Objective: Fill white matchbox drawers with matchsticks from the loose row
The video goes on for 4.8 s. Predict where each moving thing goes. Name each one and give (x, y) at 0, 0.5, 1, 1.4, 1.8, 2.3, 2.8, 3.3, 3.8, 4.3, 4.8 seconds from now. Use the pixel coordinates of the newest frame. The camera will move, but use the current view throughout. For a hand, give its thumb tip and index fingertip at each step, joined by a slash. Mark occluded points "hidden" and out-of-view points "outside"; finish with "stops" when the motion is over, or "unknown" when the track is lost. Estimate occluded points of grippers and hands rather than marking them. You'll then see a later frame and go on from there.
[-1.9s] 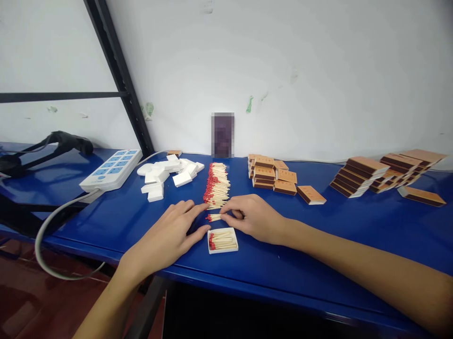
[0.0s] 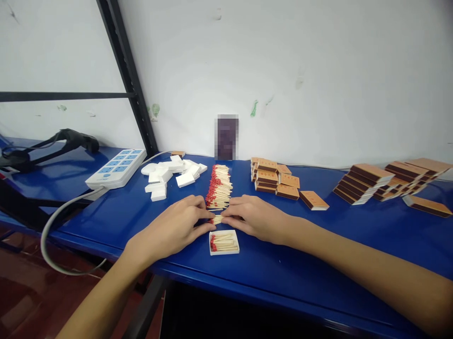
small bunch of red-tipped matches: (218, 219) (220, 220) (220, 220) (220, 220) (220, 219) (222, 217) (224, 216) (224, 215) (225, 230) (222, 234) (221, 233)
left hand: (217, 223)/(219, 219) (218, 220)/(215, 223) (221, 218)/(215, 225) (220, 218)/(217, 225) (220, 217)/(217, 227) (216, 218)/(217, 222) (218, 216)/(218, 222) (219, 215)/(218, 223) (221, 233)/(221, 238) (214, 228)/(219, 227) (217, 217)/(217, 222)
right hand: (224, 221)/(222, 223) (225, 222)/(225, 225) (224, 220)/(230, 224) (225, 220)/(231, 224) (224, 218)/(226, 222) (225, 219)/(232, 221) (227, 218)/(231, 220) (231, 218)/(239, 221) (236, 235)/(239, 241) (228, 238)/(233, 242) (232, 234)/(235, 239)

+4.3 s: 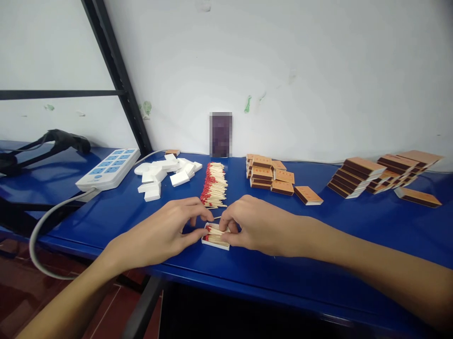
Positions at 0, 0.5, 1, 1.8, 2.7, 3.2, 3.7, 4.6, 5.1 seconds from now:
small bunch of red-tipped matches: hidden hidden hidden hidden hidden hidden (219, 226) (209, 213) (210, 219)
left hand: (207, 228)/(213, 226) (210, 216)/(211, 221) (212, 222)/(208, 227) (207, 230)/(213, 231) (206, 236)/(208, 238) (206, 235)/(210, 241) (196, 219)/(209, 211) (197, 223)/(211, 211) (200, 224)/(211, 213)
right hand: (222, 237)/(226, 240) (226, 232)/(229, 237) (231, 224)/(238, 227) (222, 231)/(218, 231) (220, 244)/(221, 245) (221, 242)/(225, 242) (231, 222)/(229, 221) (219, 216)/(219, 219) (222, 219)/(223, 223)

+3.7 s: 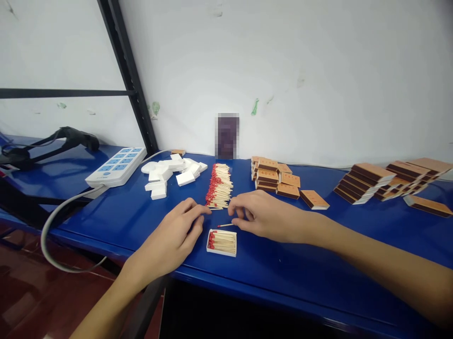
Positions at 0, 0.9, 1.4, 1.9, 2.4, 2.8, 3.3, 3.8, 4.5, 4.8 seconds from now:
small bunch of red-tipped matches: (225, 225) (215, 212) (216, 218) stops
left hand: (203, 217)/(216, 210) (204, 221)/(217, 210) (206, 222)/(216, 212) stops
right hand: (237, 221)/(235, 221) (225, 215)/(224, 219) (228, 219)/(228, 223) (229, 207)/(222, 204) (224, 207)/(222, 209) (225, 212)/(219, 217) (229, 208)/(222, 210) (235, 210)/(231, 213) (230, 214)/(230, 220) (226, 217)/(227, 221)

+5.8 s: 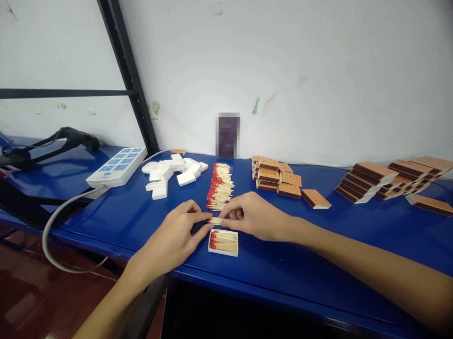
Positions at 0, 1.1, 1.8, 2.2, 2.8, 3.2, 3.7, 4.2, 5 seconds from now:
white matchbox drawer with matches: (224, 243) (224, 243) (224, 243) (225, 244) (228, 245) (228, 243) (231, 237) (233, 235) hidden
small bunch of red-tipped matches: (217, 221) (220, 220) (222, 240) hidden hidden hidden hidden hidden hidden
orange-brown matchbox sleeve: (316, 199) (316, 199) (316, 199) (316, 199) (316, 199) (316, 199) (321, 194) (299, 244) (234, 247)
left hand: (213, 222)/(217, 219) (216, 220)/(213, 227) (214, 237)/(214, 245) (214, 247)/(217, 243) (212, 249)/(230, 246) (211, 248)/(233, 243) (215, 243)/(234, 240) (215, 242)/(234, 228) (228, 267)/(231, 213)
right hand: (221, 223)/(221, 226) (229, 221)/(232, 227) (233, 246)/(238, 251) (234, 231)/(235, 238) (232, 238)/(236, 239) (250, 216)/(250, 216) (314, 204)/(316, 201) (302, 264)/(301, 258) (237, 269)/(237, 250)

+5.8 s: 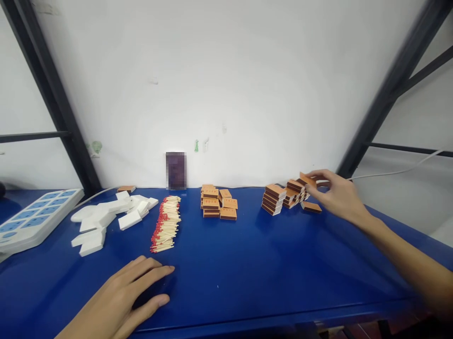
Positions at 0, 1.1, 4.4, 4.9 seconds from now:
empty white matchbox drawer: (92, 245) (99, 239) (168, 292) (168, 292)
left hand: (159, 300)/(171, 268) (125, 234)/(126, 222) unknown
right hand: (304, 185)/(305, 179) (241, 220)/(236, 216) (175, 256)/(166, 260) (176, 253)/(171, 260)

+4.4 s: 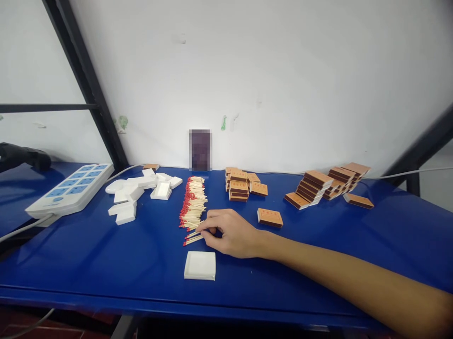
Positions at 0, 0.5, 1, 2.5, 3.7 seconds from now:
right hand: (205, 234)/(195, 236) (206, 231)/(201, 237) (208, 234)/(205, 241) (204, 229)/(202, 237) (205, 227)/(199, 234)

